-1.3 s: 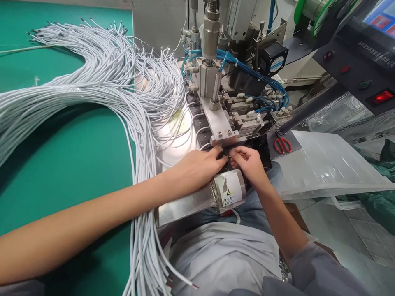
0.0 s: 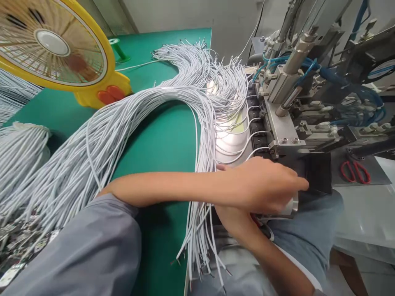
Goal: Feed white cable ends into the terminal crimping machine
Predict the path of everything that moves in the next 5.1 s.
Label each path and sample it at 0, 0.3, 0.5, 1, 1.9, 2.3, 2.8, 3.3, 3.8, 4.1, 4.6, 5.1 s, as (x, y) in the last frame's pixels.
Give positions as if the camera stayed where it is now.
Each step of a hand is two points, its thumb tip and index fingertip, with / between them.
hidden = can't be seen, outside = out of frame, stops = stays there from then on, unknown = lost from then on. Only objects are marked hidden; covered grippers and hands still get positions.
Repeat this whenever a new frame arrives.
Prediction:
white cable: hidden (218, 225) (289, 196) (307, 181) (295, 176) (296, 176) (290, 172) (282, 163) (280, 163) (278, 162) (272, 163) (266, 163)
left hand: (281, 190)/(288, 195) (311, 219)/(310, 209) (311, 224)/(298, 210) (303, 185)/(296, 196) (291, 178)/(283, 184) (290, 177)/(286, 184) (284, 170)/(282, 176) (274, 164)/(272, 169) (264, 165)/(273, 166) (261, 167)/(273, 166) (249, 169)/(249, 172) (248, 170)/(248, 173)

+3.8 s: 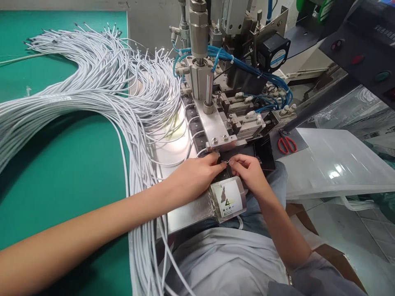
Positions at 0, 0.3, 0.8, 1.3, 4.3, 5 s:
white cable: (226, 163) (226, 163) (220, 165) (215, 167) hidden hidden
small bunch of white cables: (167, 89) (167, 89) (167, 89) (167, 89) (167, 89) (155, 81)
left hand: (212, 170)/(223, 167) (210, 173)/(223, 166) (198, 179)/(199, 183) (197, 181)/(200, 183) (189, 160)/(189, 163) (177, 93)/(171, 89)
right hand: (227, 162)/(229, 167) (228, 158)/(228, 164) (230, 158)/(231, 169) (227, 166)/(220, 172) (218, 203)/(212, 211) (220, 197)/(217, 204)

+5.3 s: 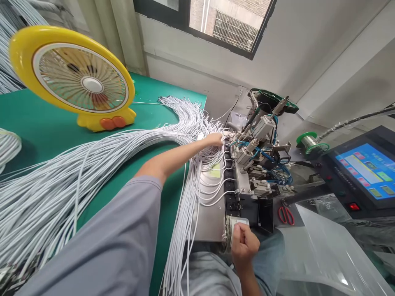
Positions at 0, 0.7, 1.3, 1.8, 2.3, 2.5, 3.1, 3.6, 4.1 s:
small bunch of white cables: (215, 140) (210, 133) (211, 146) (208, 137) (212, 134) (213, 131) (209, 97) (210, 99) hidden
left hand: (223, 145)/(220, 141) (216, 136)/(213, 131) (216, 159)/(218, 145) (211, 140)/(211, 138) (216, 139)/(215, 138) (217, 133)/(216, 135) (217, 95)/(216, 99) (222, 86)/(217, 96) unknown

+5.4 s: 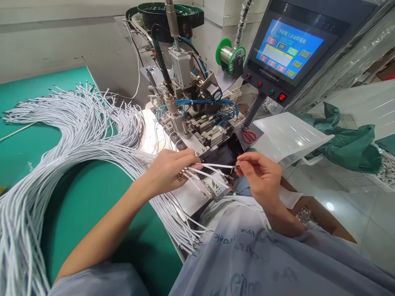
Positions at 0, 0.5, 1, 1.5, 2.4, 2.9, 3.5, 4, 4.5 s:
small bunch of white cables: (196, 168) (196, 166) (195, 166) (194, 164) (189, 169) (189, 170) (187, 169) (186, 169) (178, 169)
left hand: (199, 166)/(198, 168) (198, 165)/(196, 168) (198, 164)/(197, 169) (195, 160)/(196, 167) (198, 162)/(197, 165) (196, 164)/(197, 166) (199, 157)/(196, 164) (197, 155)/(193, 160) (197, 154)/(192, 159)
right hand: (241, 162)/(236, 161) (240, 163)/(235, 158) (232, 167)/(231, 161) (240, 169)/(240, 155) (215, 172)/(225, 151) (215, 169)/(223, 151) (216, 177)/(221, 157) (226, 186)/(245, 163) (194, 170)/(202, 150)

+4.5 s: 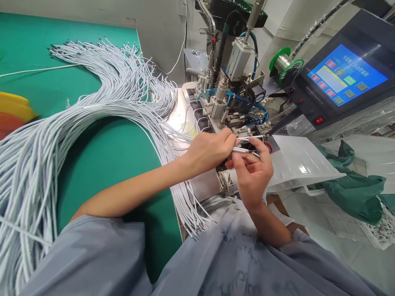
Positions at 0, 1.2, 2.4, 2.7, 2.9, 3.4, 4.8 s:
small bunch of white cables: (238, 146) (164, 89) (159, 93) (159, 100) stops
left hand: (238, 142)/(225, 146) (192, 98)/(173, 86) (176, 101)/(172, 100) (178, 120)/(176, 114) (177, 145)/(178, 136) (202, 163)/(204, 154) (193, 193)/(203, 188)
right hand: (235, 154)/(248, 139) (219, 185)/(211, 185) (203, 214)/(214, 223) (200, 214)/(209, 220) (200, 213)/(206, 220) (196, 217)/(194, 222) (223, 178)/(220, 179)

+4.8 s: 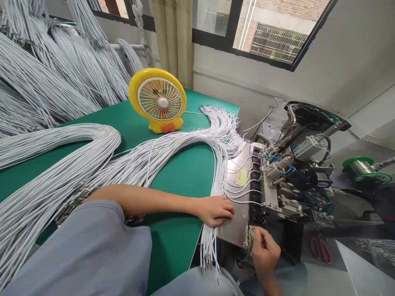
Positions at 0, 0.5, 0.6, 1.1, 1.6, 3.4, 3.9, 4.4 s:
right hand: (255, 229)/(251, 229) (255, 231)/(250, 231) (255, 232)/(250, 231) (255, 231)/(250, 231) (255, 231)/(250, 231) (260, 246)/(261, 267) (337, 199)/(345, 224) (231, 112)/(228, 113)

